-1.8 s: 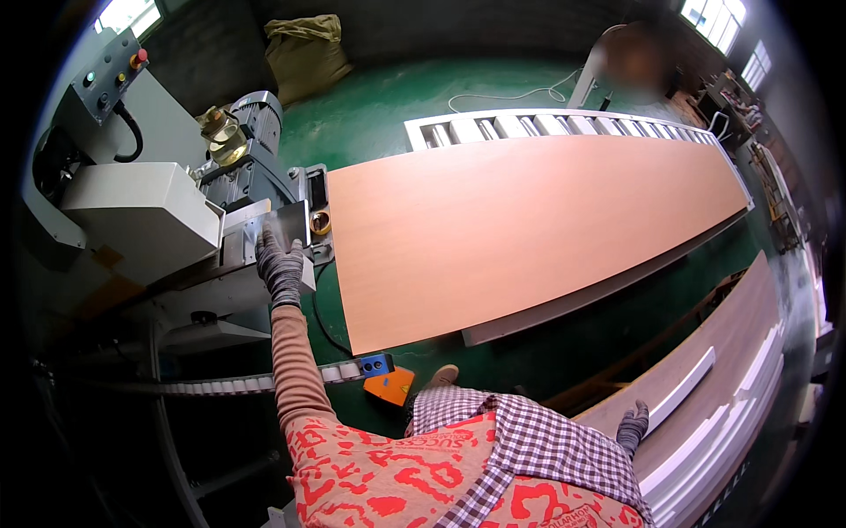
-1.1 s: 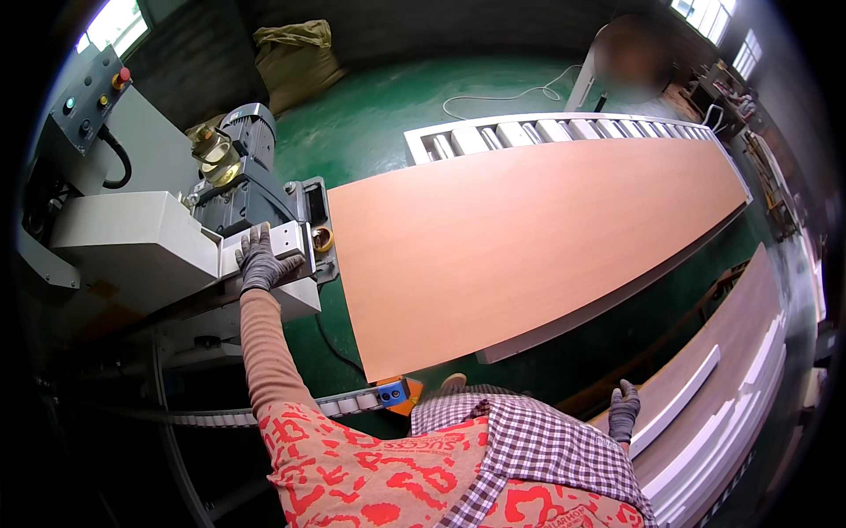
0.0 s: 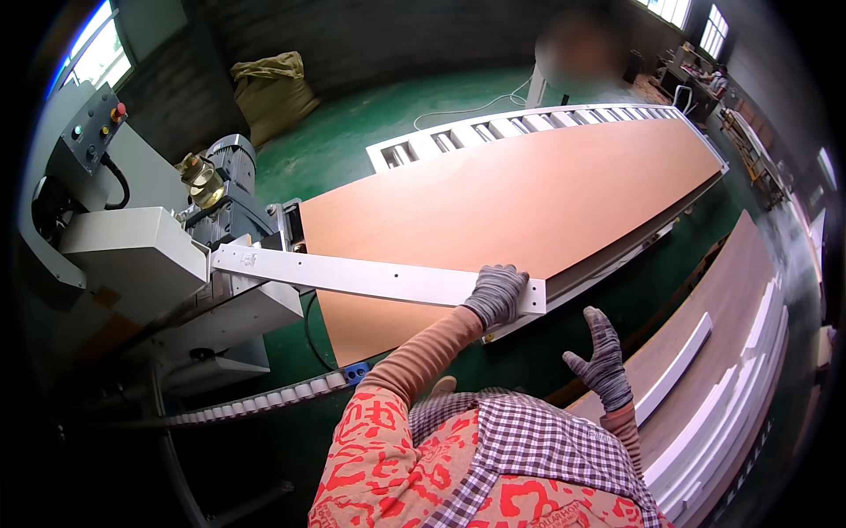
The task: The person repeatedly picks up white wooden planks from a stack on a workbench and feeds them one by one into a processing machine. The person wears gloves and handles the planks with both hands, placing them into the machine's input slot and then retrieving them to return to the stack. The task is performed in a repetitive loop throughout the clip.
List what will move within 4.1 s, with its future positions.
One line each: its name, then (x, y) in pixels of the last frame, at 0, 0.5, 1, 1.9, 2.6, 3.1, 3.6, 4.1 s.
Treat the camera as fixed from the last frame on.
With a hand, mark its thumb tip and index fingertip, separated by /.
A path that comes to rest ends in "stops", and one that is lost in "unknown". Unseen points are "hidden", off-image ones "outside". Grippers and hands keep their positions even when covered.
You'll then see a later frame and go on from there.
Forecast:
white drilled plank: (377, 279) (592, 314) (687, 412) (705, 465) (693, 437) (699, 443) stops
left hand: (511, 308)/(515, 281) (586, 443)/(596, 427) (625, 381)/(630, 380) (570, 405)/(574, 406) (568, 376)/(569, 369) (460, 322)/(464, 306) (438, 314)/(446, 297) (416, 314)/(416, 297)
right hand: (568, 357)/(591, 314) (566, 449)/(604, 410) (563, 469)/(583, 463) (605, 509)/(623, 516) (612, 492)/(637, 492) (613, 417)/(636, 427) (614, 418)/(629, 433) (619, 419)/(634, 432)

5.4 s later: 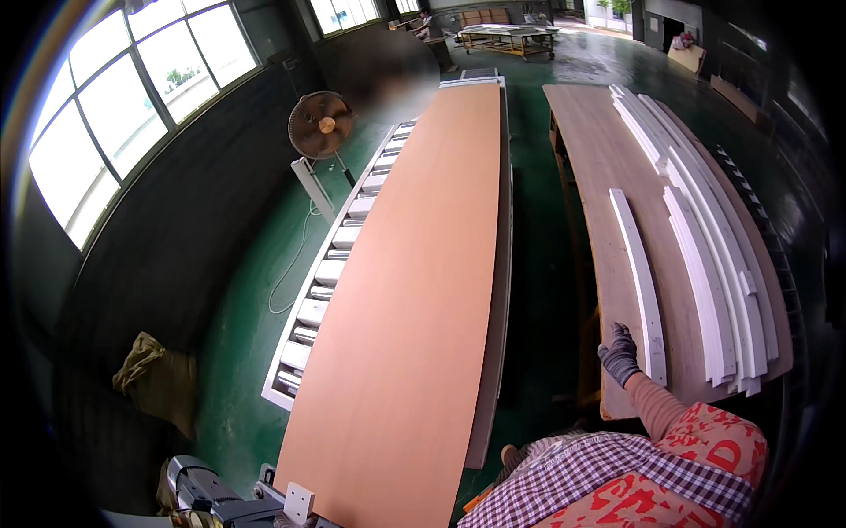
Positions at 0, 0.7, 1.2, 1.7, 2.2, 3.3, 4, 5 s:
white drilled plank: (299, 504) (393, 390) (526, 378) (722, 260) (761, 267) (709, 294) stops
left hand: (315, 517)/(290, 514) (413, 414)/(385, 393) (604, 412)/(604, 380) (628, 383)/(633, 361) (605, 396)/(603, 386) (566, 407)/(561, 395) (371, 524)/(347, 523) outside
right hand: (603, 346)/(614, 320) (579, 356)/(579, 325) (605, 408)/(604, 363) (683, 394)/(702, 366) (714, 375)/(734, 357) (710, 341)/(726, 318) (573, 407)/(563, 399) (574, 417)/(568, 410)

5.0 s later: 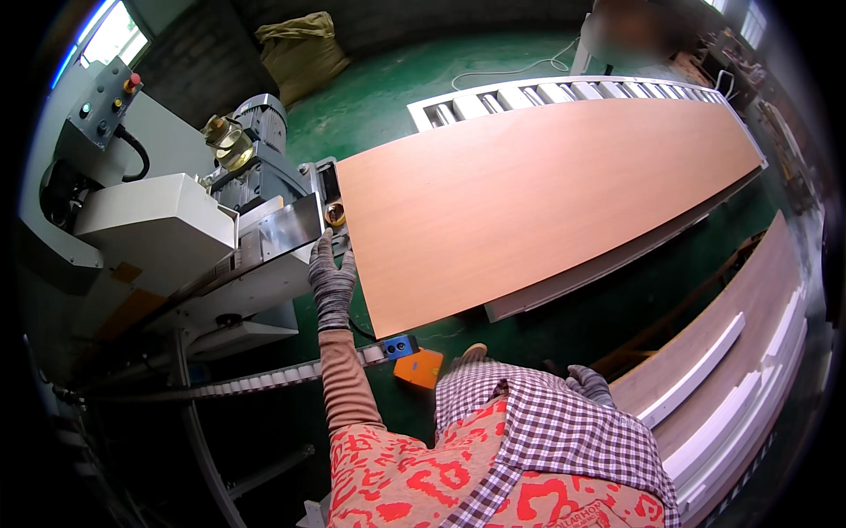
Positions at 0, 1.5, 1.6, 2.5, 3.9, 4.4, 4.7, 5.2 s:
white drilled plank with rounded end: hidden hidden hidden hidden (487, 149) (566, 282) (601, 292) (647, 328)
left hand: (347, 256)/(328, 231) (348, 318)/(326, 308) (346, 318)/(324, 308) (370, 213)/(339, 187) (487, 170)/(474, 139) (619, 394)/(635, 377) (590, 434)/(615, 417) (633, 357)/(639, 345)
right hand: (570, 379)/(572, 370) (569, 371)/(565, 365) (570, 372)/(565, 366) (573, 386)/(572, 375) (559, 365)/(563, 355) (622, 398)/(669, 367) (587, 440)/(628, 419) (570, 451)/(584, 454)

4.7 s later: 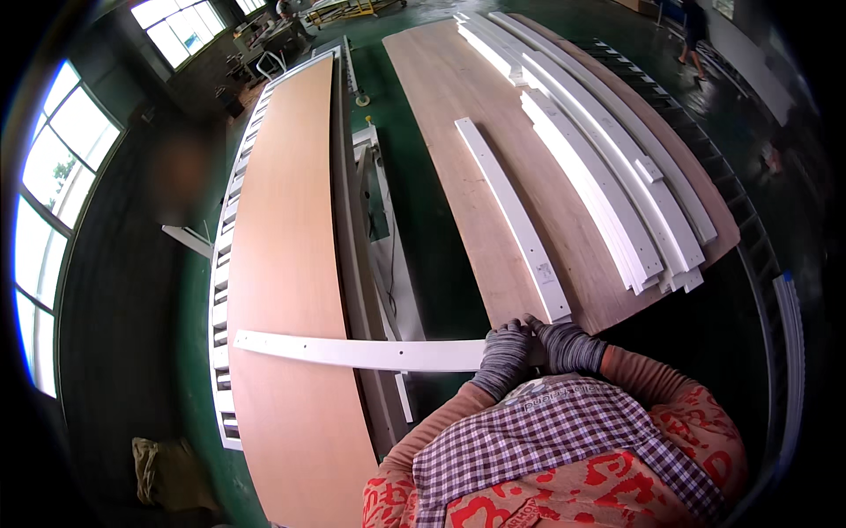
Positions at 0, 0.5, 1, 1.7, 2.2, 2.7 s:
white drilled plank with rounded end: (383, 354) (435, 289) (515, 209) (512, 210) (544, 195) (560, 189)
small stack of white planks: (518, 214) (518, 214) (518, 214) (516, 200) (550, 182) (565, 176)
left hand: (533, 369)/(524, 333) (462, 310)/(453, 297) (524, 246)/(521, 235) (524, 252)/(516, 238) (560, 235)/(551, 221) (575, 232)/(563, 216)
right hand: (539, 370)/(531, 314) (553, 378)/(565, 351) (558, 348)/(574, 325) (546, 329)/(569, 304) (584, 309)/(603, 279) (598, 303)/(615, 269)

